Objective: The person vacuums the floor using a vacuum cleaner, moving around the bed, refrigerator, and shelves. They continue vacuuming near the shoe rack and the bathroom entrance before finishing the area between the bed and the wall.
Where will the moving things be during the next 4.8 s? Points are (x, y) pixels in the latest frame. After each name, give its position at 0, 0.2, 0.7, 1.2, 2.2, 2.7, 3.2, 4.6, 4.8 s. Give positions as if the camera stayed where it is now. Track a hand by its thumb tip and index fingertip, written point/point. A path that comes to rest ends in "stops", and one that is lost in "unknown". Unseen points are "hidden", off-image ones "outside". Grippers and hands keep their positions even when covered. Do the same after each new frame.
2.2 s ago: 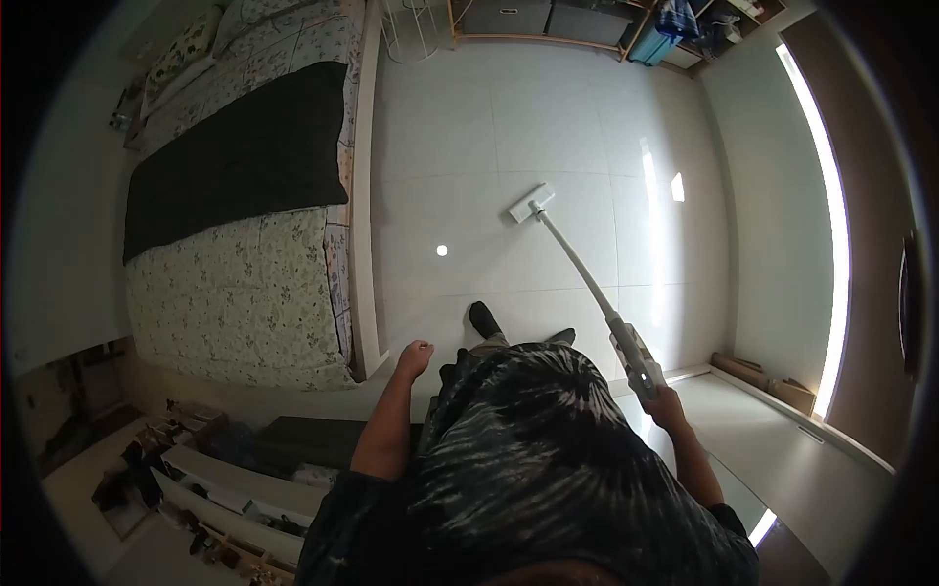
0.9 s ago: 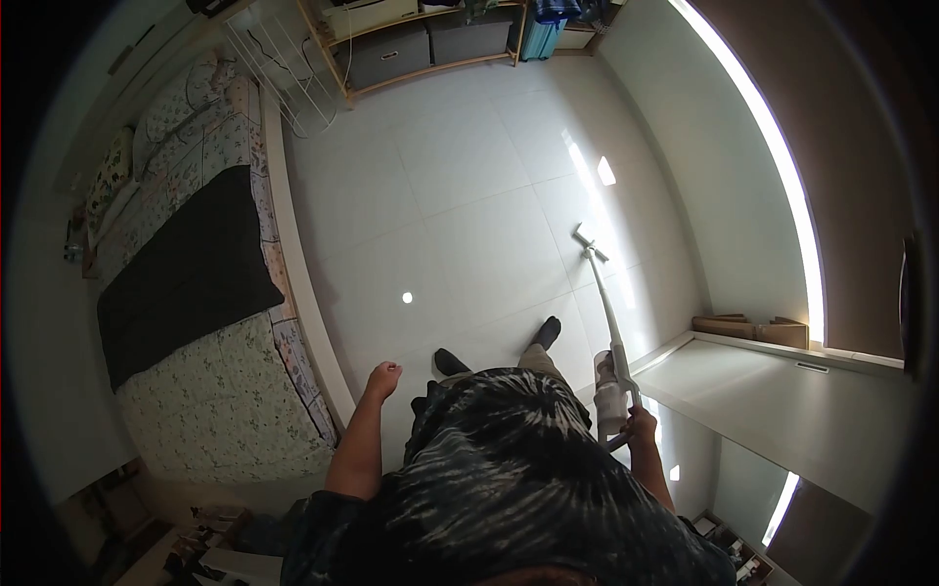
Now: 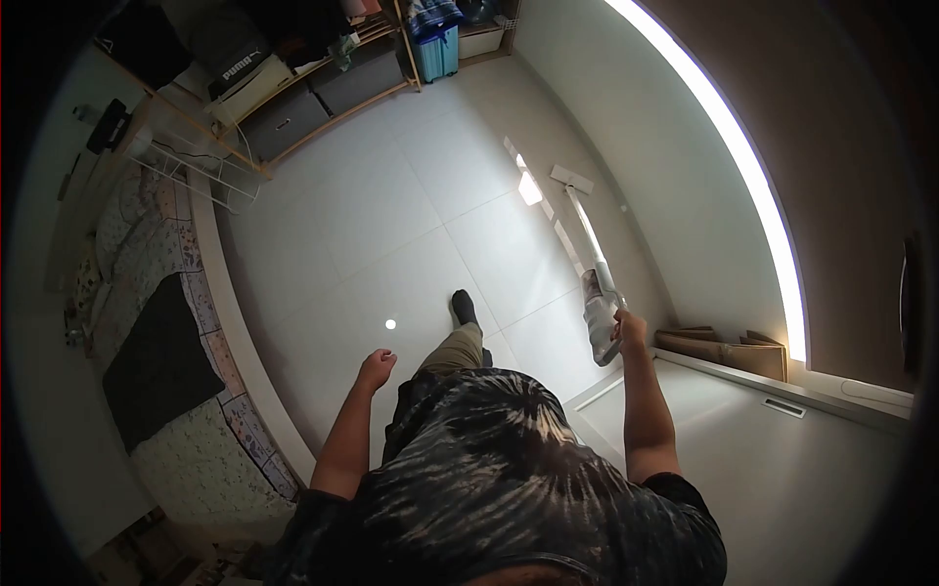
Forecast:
white cordless stick vacuum cleaner: (600, 259) (609, 229) (630, 201) (665, 229) (690, 279) (662, 237) (580, 274) (306, 480) (303, 501)
left hand: (395, 356)/(389, 353) (402, 339)/(396, 340) (428, 253)/(422, 255) (478, 330)/(468, 334) (517, 318)/(504, 319) (502, 344)/(489, 346) (482, 392)/(473, 394) (417, 518)/(424, 512) (413, 517)/(420, 512)
right hand: (617, 313)/(617, 319) (631, 286)/(633, 291) (674, 256)/(675, 259) (710, 290)/(710, 294) (742, 353)/(740, 353) (728, 297)/(728, 293) (685, 283)/(680, 273) (301, 429)/(295, 418) (291, 460)/(289, 447)

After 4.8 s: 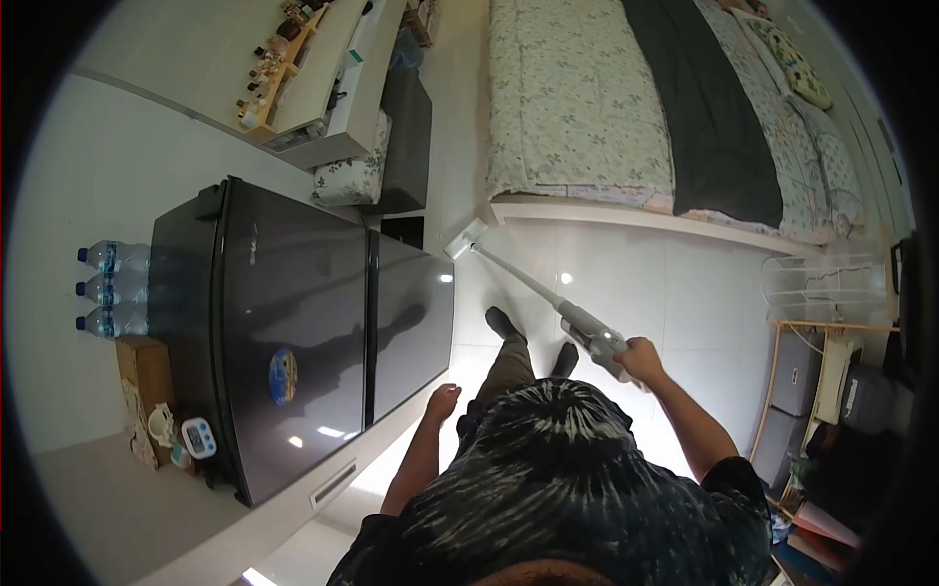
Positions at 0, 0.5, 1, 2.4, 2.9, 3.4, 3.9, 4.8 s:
white cordless stick vacuum cleaner: (550, 297) (468, 212) (441, 165) (446, 44) (438, 37) (435, 28) (430, 24) (441, 7)
left hand: (459, 388)/(456, 386) (427, 329)/(428, 330) (424, 305)/(423, 305) (397, 135)/(396, 143) (394, 94)/(394, 102) (393, 78)/(393, 85) (390, 73)/(392, 79) (388, 62)/(389, 68)
right hand: (617, 359)/(625, 353) (519, 264)/(525, 267) (476, 201)/(479, 207) (469, 62)/(480, 66) (454, 48)/(458, 53) (440, 41)/(451, 44) (440, 38)/(451, 39) (448, 18)/(456, 23)

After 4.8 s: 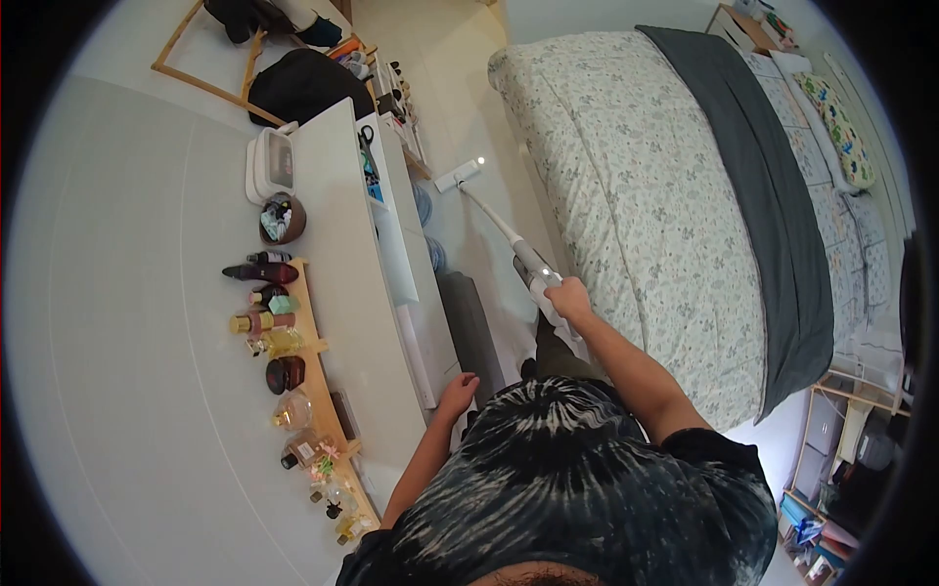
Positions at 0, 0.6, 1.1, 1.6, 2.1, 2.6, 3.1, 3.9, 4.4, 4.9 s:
white cordless stick vacuum cleaner: (518, 245) (554, 215) (568, 211) (529, 139) (483, 76) (463, 32) (464, 17) (448, 8) (442, 9) outside
left hand: (477, 378)/(474, 375) (488, 321)/(481, 320) (484, 304)/(476, 303) (468, 273)/(466, 279) (434, 165)/(433, 173) (409, 126)/(408, 136) (409, 87)/(406, 96) (397, 61)/(396, 70) (392, 56)/(392, 64) (380, 56)/(379, 64)
right hand: (551, 291)/(561, 292) (603, 268)/(613, 274) (623, 273)/(632, 278) (566, 179)/(571, 189) (516, 101)/(527, 104) (489, 47)/(496, 51) (504, 16)/(514, 21) outside (464, 6)/(472, 10) outside

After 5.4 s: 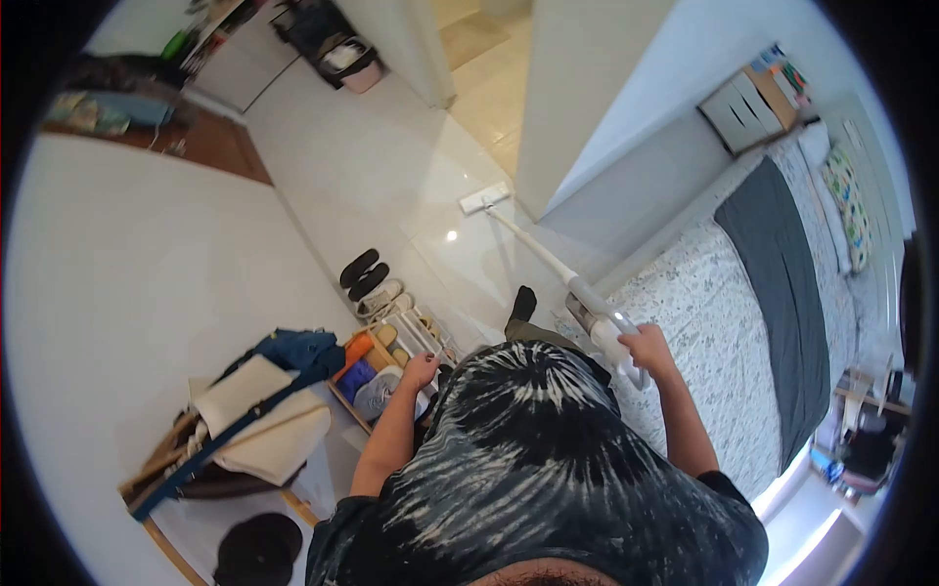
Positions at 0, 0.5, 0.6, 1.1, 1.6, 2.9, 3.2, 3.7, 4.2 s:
white cordless stick vacuum cleaner: (566, 274) (550, 244) (552, 248) (538, 301) (539, 325) (541, 311) (560, 298) (591, 274) (642, 250)
left hand: (439, 359)/(432, 356) (458, 264)/(449, 260) (456, 240)/(450, 236) (466, 184)/(463, 181) (491, 194)/(491, 190) (461, 191)/(460, 187) (478, 193)/(478, 188) (451, 184)/(449, 179) (481, 184)/(475, 182)
right hand: (626, 336)/(630, 345) (588, 322)/(595, 323) (589, 338)/(596, 341) (530, 405)/(540, 415) (503, 429)/(502, 439) (479, 387)/(472, 393) (503, 365)/(496, 372) (543, 322)/(536, 334) (603, 291)/(605, 304)

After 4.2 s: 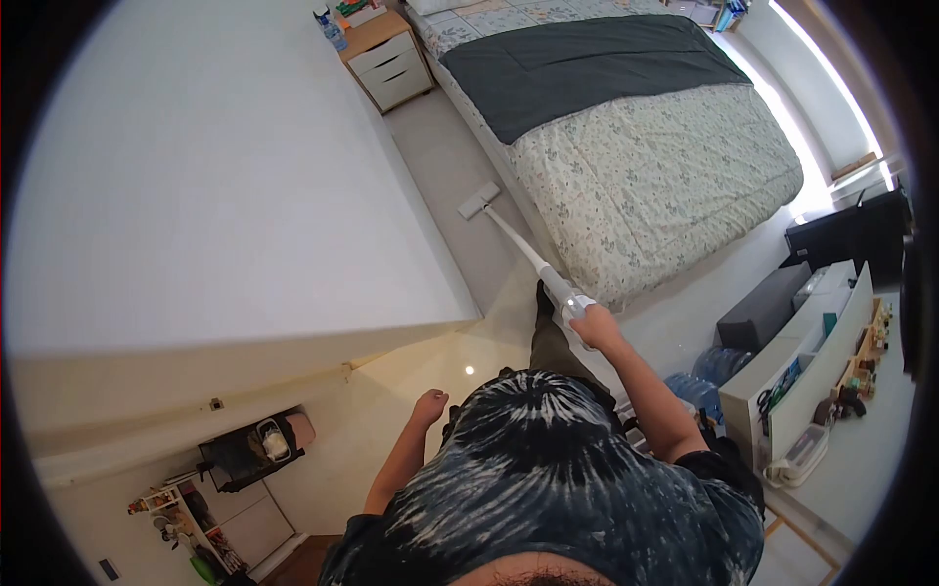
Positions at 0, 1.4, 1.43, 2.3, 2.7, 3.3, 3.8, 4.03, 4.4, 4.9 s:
white cordless stick vacuum cleaner: (541, 267) (464, 97) (461, 95) (433, 60) (434, 49) (433, 44) (434, 48) (438, 49) (439, 48) (430, 62)
left hand: (447, 395)/(441, 395) (455, 207)/(452, 214) (454, 202)/(450, 208) (419, 172)/(414, 181) (408, 152)/(403, 162) (416, 149)/(411, 160) (416, 146)/(411, 156) (413, 145)/(408, 156) (413, 151)/(409, 161) (420, 158)/(416, 168)
right hand: (575, 322)/(586, 317) (495, 115)/(500, 121) (493, 112)/(498, 118) (452, 71)/(463, 77) (455, 58)/(466, 63) (454, 52)/(466, 57) (459, 55)/(467, 57) (464, 54)/(475, 57) (471, 51)/(477, 55) (454, 64)/(460, 69)

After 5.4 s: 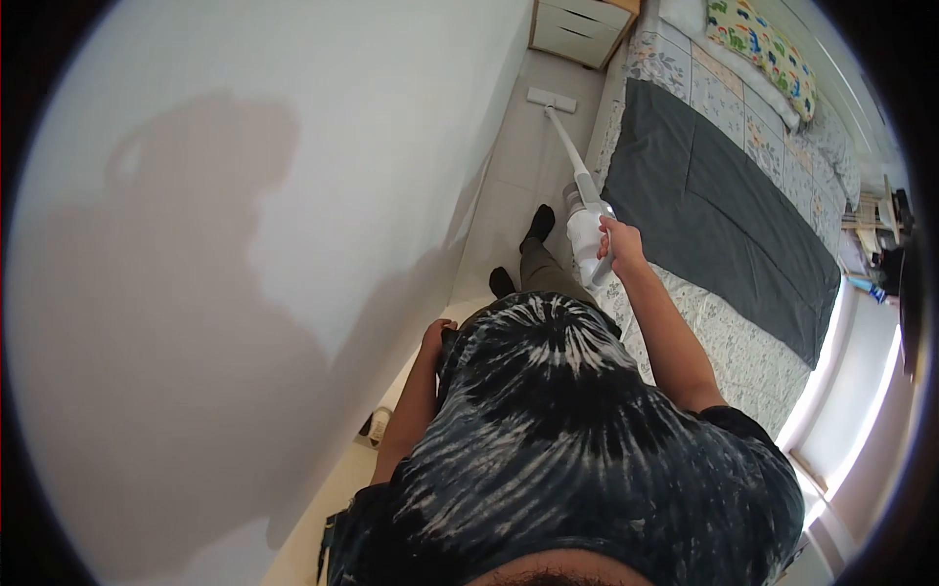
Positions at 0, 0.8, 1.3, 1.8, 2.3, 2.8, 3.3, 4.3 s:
white cordless stick vacuum cleaner: (582, 176) (559, 190) (557, 192) (590, 138) (606, 101) (599, 97) (606, 92) (611, 85)
left hand: (453, 323)/(452, 321) (450, 342)/(448, 339) (467, 331)/(466, 330) (453, 353)/(453, 353) (477, 263)/(469, 263) (469, 314)/(459, 317) (462, 310)/(453, 309) (454, 315)/(459, 313)
right hand: (603, 216)/(603, 228) (573, 202)/(576, 208) (580, 195)/(579, 203) (612, 157)/(614, 166) (629, 125)/(631, 134) (612, 124)/(616, 136) (619, 123)/(624, 124) (633, 112)/(634, 111)

